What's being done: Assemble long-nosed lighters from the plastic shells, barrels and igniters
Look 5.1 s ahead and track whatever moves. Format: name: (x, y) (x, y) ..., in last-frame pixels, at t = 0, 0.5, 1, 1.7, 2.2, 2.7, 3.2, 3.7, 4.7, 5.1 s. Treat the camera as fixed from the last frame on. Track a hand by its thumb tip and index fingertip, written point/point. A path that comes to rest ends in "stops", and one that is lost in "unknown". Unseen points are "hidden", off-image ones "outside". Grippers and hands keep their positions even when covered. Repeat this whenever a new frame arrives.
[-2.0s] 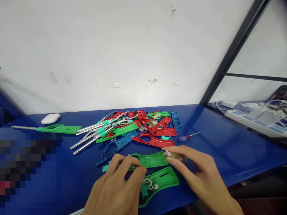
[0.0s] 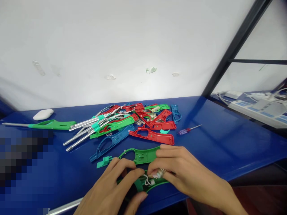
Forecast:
clear lighter fuel tank: (159, 173) (159, 170) (160, 166) (160, 155) (160, 160) (160, 164) (159, 165) (159, 166) (158, 164) (160, 163)
open green lighter body with metal barrel: (141, 183) (141, 182) (143, 179) (144, 177) (144, 178) stops
left hand: (140, 186)/(144, 175) (142, 186)/(148, 172) (137, 170)/(145, 171) (137, 170)/(147, 168) (135, 170)/(146, 163) (134, 169)/(145, 167) (135, 169)/(146, 169) (133, 171)/(146, 169) (135, 172)/(146, 169) (133, 169)/(144, 168)
right hand: (154, 170)/(150, 179) (155, 164)/(149, 172) (157, 157)/(148, 165) (156, 159)/(154, 158) (154, 163)/(151, 162) (154, 167)/(150, 167) (154, 167)/(149, 170) (154, 166)/(149, 168) (155, 168)/(148, 169) (153, 165)/(151, 164)

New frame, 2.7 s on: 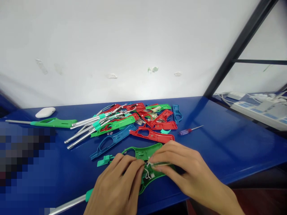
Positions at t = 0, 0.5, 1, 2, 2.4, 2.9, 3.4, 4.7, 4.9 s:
right hand: (154, 167)/(151, 167) (154, 166)/(150, 169) (155, 166)/(150, 168) (156, 167)/(149, 169) (153, 165)/(152, 163) (154, 167)/(151, 167) (155, 166)/(151, 167) (158, 169)/(152, 167) (159, 170)/(152, 168)

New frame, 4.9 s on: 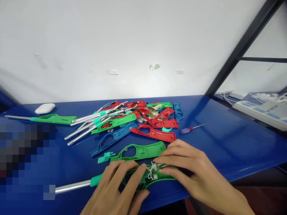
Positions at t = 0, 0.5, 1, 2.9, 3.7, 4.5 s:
left hand: (140, 185)/(145, 167) (140, 181)/(153, 164) (144, 183)/(151, 168) (141, 184)/(150, 171) (142, 185)/(149, 168) (142, 184)/(149, 167)
right hand: (160, 168)/(153, 166) (160, 170)/(151, 168) (160, 169)/(152, 167) (159, 171)/(149, 159) (162, 162)/(158, 168) (168, 163)/(152, 164)

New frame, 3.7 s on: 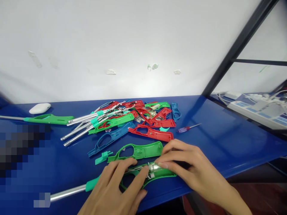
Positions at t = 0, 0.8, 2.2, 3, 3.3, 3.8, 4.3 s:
right hand: (160, 161)/(156, 167) (165, 162)/(149, 163) (168, 162)/(152, 165) (169, 165)/(154, 165) (169, 161)/(156, 162) (169, 161)/(157, 165) (170, 162)/(158, 166)

